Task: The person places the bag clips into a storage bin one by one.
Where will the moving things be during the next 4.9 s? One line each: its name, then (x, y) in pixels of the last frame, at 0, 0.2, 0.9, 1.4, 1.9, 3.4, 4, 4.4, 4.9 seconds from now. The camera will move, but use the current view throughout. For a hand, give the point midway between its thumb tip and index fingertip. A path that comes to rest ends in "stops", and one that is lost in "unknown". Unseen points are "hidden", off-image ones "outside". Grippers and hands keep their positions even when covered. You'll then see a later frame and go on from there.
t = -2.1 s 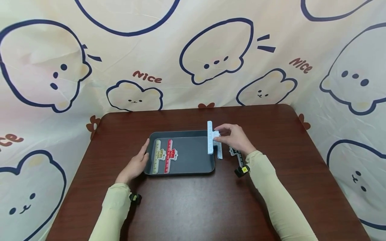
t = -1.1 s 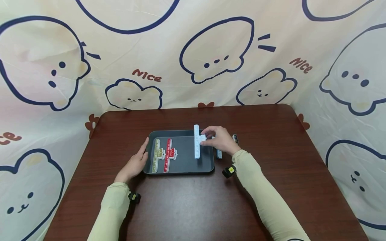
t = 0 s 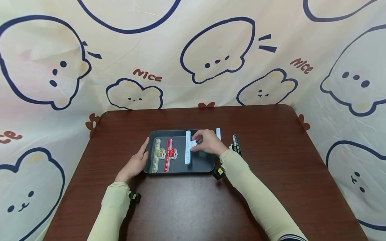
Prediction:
light blue bag clip: (189, 147) (187, 148) (184, 152) (183, 153) stops
right hand: (188, 145) (185, 146) (183, 150) (181, 152) (180, 153) (181, 150) (199, 140) (217, 137) (227, 149)

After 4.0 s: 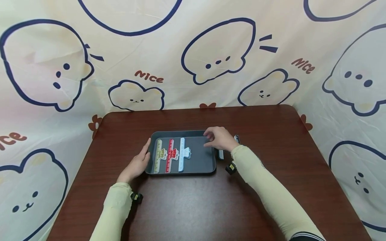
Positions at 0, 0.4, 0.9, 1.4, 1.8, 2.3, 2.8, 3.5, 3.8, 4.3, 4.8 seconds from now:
black patterned bag clip: (237, 140) (237, 140) (239, 149) (237, 143) (236, 138) (236, 136) (235, 136) (233, 141) (233, 142) (232, 143) (226, 145)
right hand: (200, 141) (219, 138) (229, 150) (229, 141) (231, 137) (233, 132) (233, 133) (231, 137) (231, 138) (230, 139) (224, 140)

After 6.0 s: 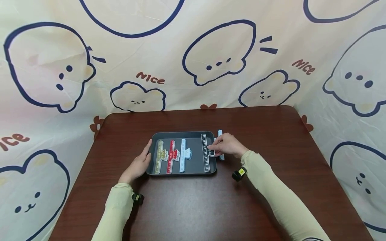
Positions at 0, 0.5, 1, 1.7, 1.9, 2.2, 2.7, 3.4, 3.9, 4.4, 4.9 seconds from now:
black patterned bag clip: (207, 153) (202, 153) (198, 153) (196, 157) stops
light blue bag clip: (220, 133) (220, 133) (220, 133) (220, 133) (220, 133) (220, 133) (220, 133) (220, 133) (220, 133) (220, 133) (223, 143)
right hand: (205, 149) (200, 149) (196, 150) (195, 153) (195, 153) (195, 153) (196, 151) (218, 139) (224, 142) (216, 137) (213, 143)

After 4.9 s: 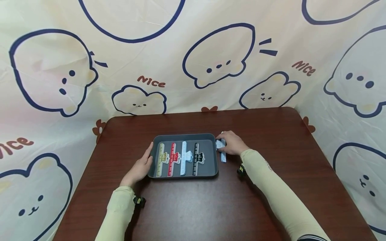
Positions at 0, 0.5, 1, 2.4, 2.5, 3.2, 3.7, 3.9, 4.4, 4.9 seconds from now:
light blue bag clip: (221, 145) (228, 145) (230, 142) (232, 141) (232, 141) (232, 142) (232, 143) (231, 145) (231, 144) (224, 146)
right hand: (214, 145) (221, 141) (226, 140) (230, 136) (230, 136) (231, 137) (231, 139) (231, 140) (230, 141) (224, 142)

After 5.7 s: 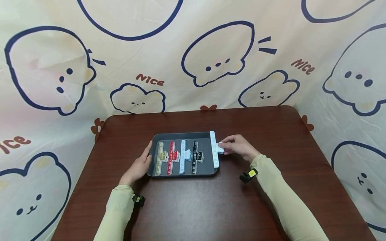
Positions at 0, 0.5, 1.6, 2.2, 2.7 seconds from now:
light blue bag clip: (215, 149) (211, 150) (206, 155) stops
right hand: (215, 145) (210, 147) (205, 149) (211, 147) (212, 148)

